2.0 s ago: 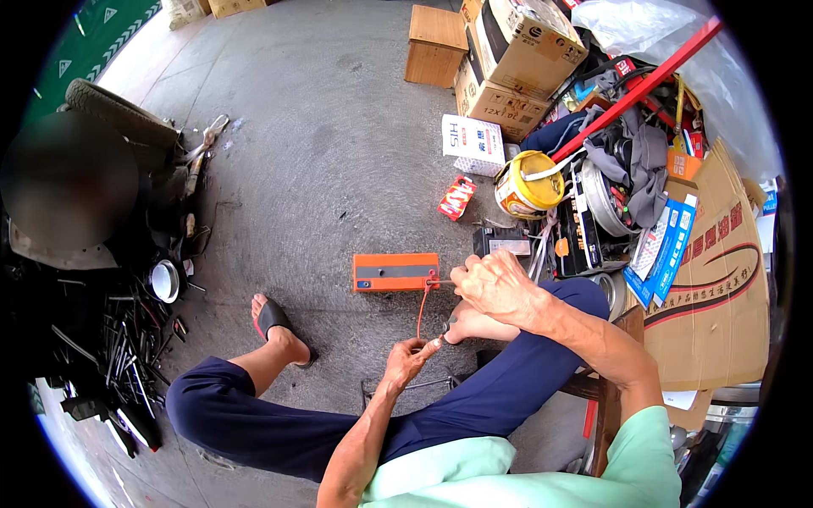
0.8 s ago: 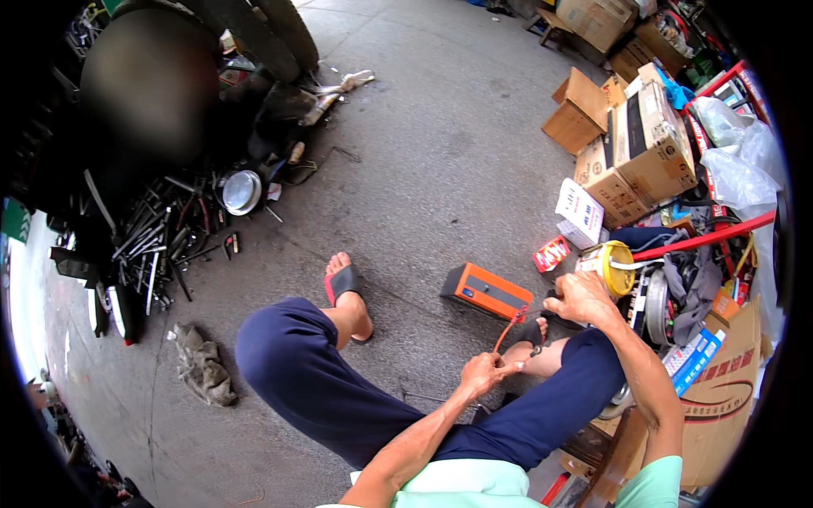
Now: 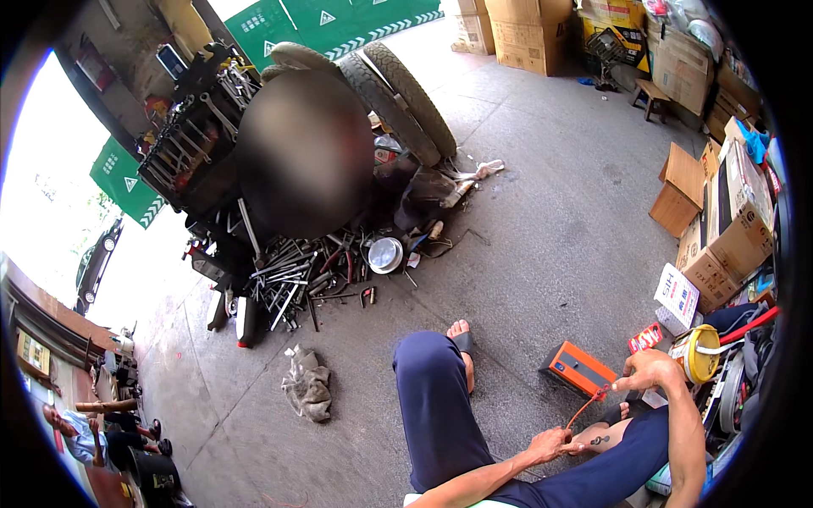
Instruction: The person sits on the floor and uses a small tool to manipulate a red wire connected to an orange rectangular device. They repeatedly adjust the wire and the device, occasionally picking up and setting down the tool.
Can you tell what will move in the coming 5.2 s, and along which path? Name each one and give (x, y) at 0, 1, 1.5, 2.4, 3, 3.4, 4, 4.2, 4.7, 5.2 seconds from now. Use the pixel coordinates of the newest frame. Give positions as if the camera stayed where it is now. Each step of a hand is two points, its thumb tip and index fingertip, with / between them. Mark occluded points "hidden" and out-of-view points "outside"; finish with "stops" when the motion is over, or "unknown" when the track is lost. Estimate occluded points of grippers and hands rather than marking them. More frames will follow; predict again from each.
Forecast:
left hand: (583, 445)/(565, 443) (564, 455)/(557, 435) (547, 434)/(545, 428) (560, 422)/(554, 415) unknown
right hand: (617, 390)/(633, 380) (610, 401)/(624, 389) (614, 394)/(628, 389) (621, 395)/(630, 393) (608, 409)/(622, 397) (610, 396)/(620, 393) (608, 413)/(622, 399) (610, 396)/(621, 394) (606, 395)/(615, 390) (607, 413)/(621, 400)

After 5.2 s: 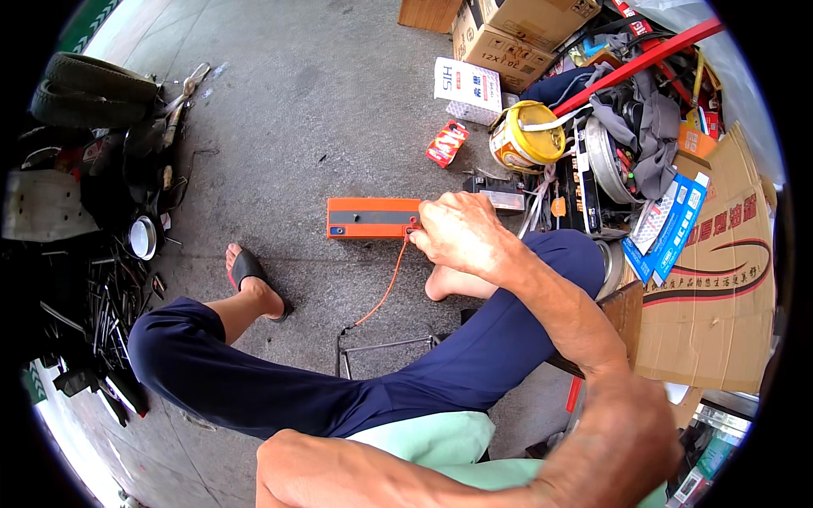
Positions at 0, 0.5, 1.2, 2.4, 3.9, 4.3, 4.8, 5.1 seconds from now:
red wire with black connector: (382, 298) (382, 298) (395, 263) (435, 288) (401, 286) (404, 284) (404, 286) (397, 285)
left hand: (596, 434)/(598, 412) (399, 279)/(385, 257) (384, 273)/(386, 282) (402, 233)/(397, 229) (317, 267)/(323, 269) (333, 267)/(334, 263) (336, 269)/(342, 268) (338, 268)/(344, 268)
right hand: (431, 259)/(441, 236) (420, 234)/(431, 228) (430, 234)/(442, 223) (429, 223)/(435, 204) (428, 223)/(439, 215) (426, 220)/(440, 215) (438, 229)/(447, 223) (433, 213)/(455, 210)

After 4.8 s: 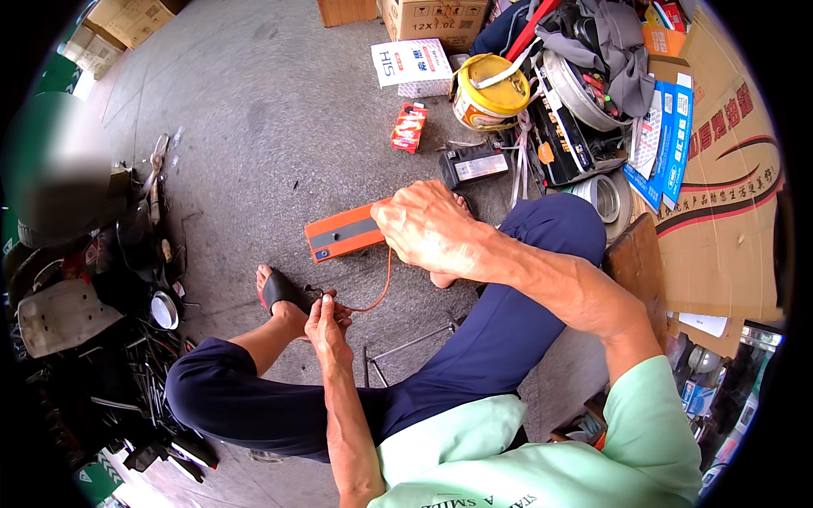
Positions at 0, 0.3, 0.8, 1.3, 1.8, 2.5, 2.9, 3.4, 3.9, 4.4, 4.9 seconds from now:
red wire with black connector: (372, 306) (377, 302) (383, 295) (385, 292) (386, 295) (389, 296) (390, 292) (390, 290) (389, 290) (389, 291) (375, 289)
left hand: (328, 296)/(334, 293) (330, 294)/(337, 291) (337, 289)/(346, 291) (341, 284)/(350, 283) (341, 288)/(350, 286) (344, 291)/(347, 288) (354, 297)/(339, 293) (356, 295)/(339, 293) (355, 296)/(339, 293) (354, 296)/(338, 293) (324, 295)/(327, 287)
right hand: (393, 235)/(402, 225) (383, 222)/(406, 208) (359, 221)/(400, 237) (399, 215)/(425, 198) (384, 221)/(397, 204) (384, 208)/(391, 197) (390, 210)/(391, 197) (390, 214)/(389, 190) (380, 222)/(382, 199) (384, 216)/(380, 198) (373, 221)/(385, 198)

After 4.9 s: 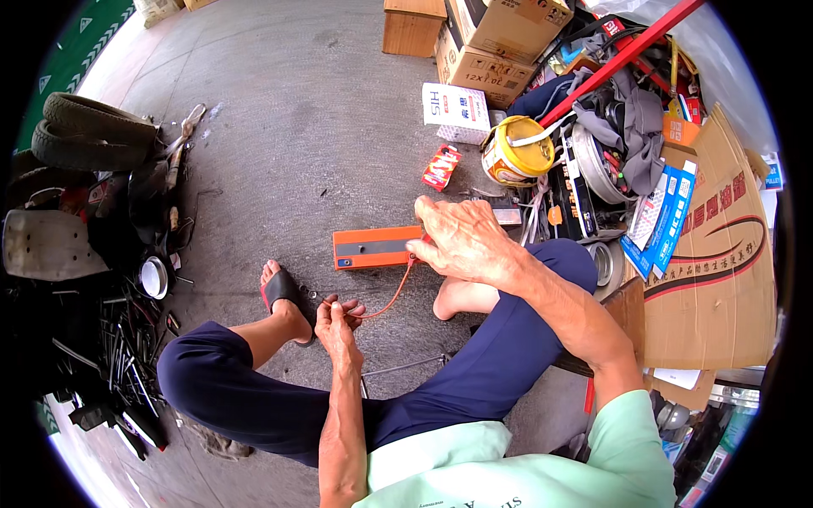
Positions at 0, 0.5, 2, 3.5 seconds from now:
red wire with black connector: (385, 307) (395, 314) (401, 303) (403, 302)
left hand: (335, 302)/(337, 295) (370, 308)/(362, 300) (403, 312)/(401, 309) (408, 313)/(410, 298)

